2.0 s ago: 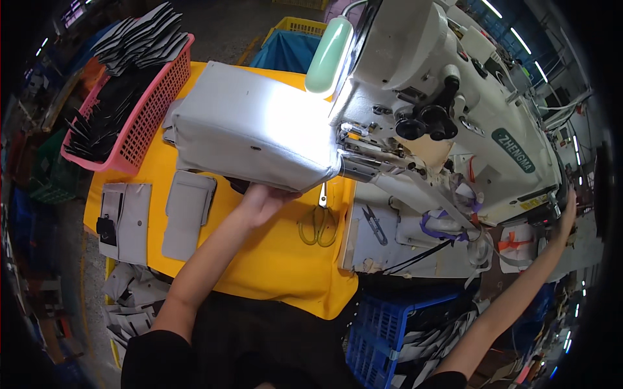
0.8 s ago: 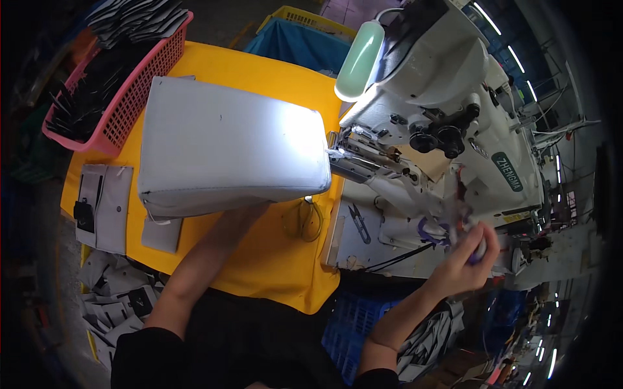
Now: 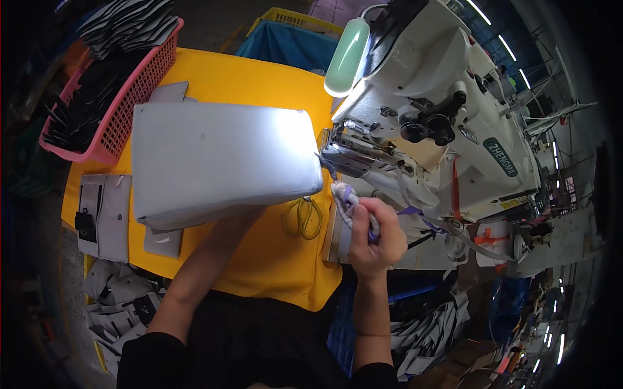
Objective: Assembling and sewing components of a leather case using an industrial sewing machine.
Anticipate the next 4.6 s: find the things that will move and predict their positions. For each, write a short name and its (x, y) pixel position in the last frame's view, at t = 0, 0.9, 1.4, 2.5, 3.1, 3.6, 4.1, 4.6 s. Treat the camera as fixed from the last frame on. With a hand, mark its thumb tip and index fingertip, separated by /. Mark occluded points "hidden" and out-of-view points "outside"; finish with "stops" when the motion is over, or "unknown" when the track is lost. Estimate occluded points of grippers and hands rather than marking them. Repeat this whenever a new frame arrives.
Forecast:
gray leather case with sewn base: (226, 163) (206, 150) (221, 133) (239, 102) (257, 102) (251, 99) (249, 67) (301, 64)
scissors with purple and white wrapped handles: (348, 201) (454, 199) stops
left hand: (243, 151)/(263, 136) (230, 158)/(252, 155) (246, 139)/(273, 129) (266, 126)/(276, 129) (277, 169)/(275, 156) (265, 142)/(266, 132) (245, 70)/(243, 74) (294, 62)/(292, 67)
right hand: (359, 210)/(365, 203) (454, 196)/(465, 190) (339, 164)/(339, 154) (393, 201)/(396, 197) (529, 221)/(531, 213) (536, 221)/(536, 215) (541, 220)/(539, 216) (397, 95)/(389, 93)

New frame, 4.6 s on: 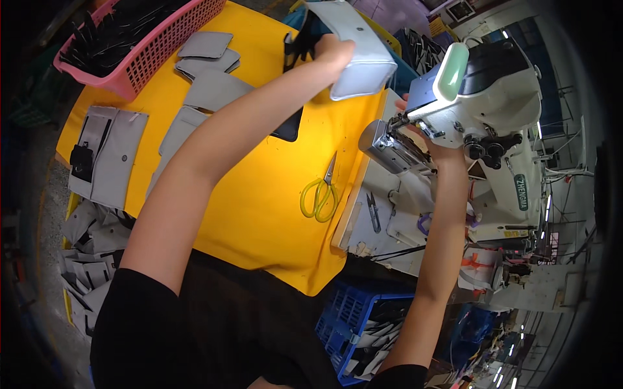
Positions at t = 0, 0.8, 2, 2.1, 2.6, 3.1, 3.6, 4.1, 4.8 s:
gray leather case with sewn base: (349, 51) (252, 119) hidden hidden hidden hidden hidden hidden hidden
gray open-ended leather case body: hidden hidden (275, 205) (254, 248) (231, 269) (257, 230) (255, 239) (262, 243) (262, 243)
gray binding tape: hidden hidden hidden hidden hidden hidden hidden (451, 221) (426, 184)
left hand: (343, 47)/(337, 50) (216, 98)/(228, 101) (216, 213)/(230, 199) (219, 224)/(234, 217) (234, 217)/(236, 213) (225, 233)/(225, 220) (336, 151)/(336, 145) (369, 138)/(365, 135) (373, 130)/(372, 127)
right hand: (431, 105)/(422, 101) (431, 162)/(434, 153) (317, 258)/(310, 251) (328, 256)/(319, 247) (315, 262)/(311, 249) (296, 248)/(296, 234) (286, 243)/(289, 229) (380, 217)/(383, 205) (417, 180)/(421, 178)

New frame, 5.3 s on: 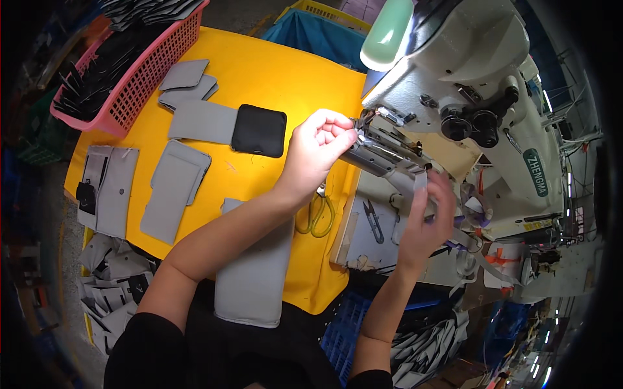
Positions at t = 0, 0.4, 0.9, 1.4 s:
left hand: (354, 136)/(354, 130) (280, 174)/(285, 173) (235, 148)/(248, 130) (254, 108)/(246, 97)
right hand: (424, 199)/(426, 193) (360, 244)/(361, 241) (322, 257)/(321, 252) (310, 246)/(310, 242)

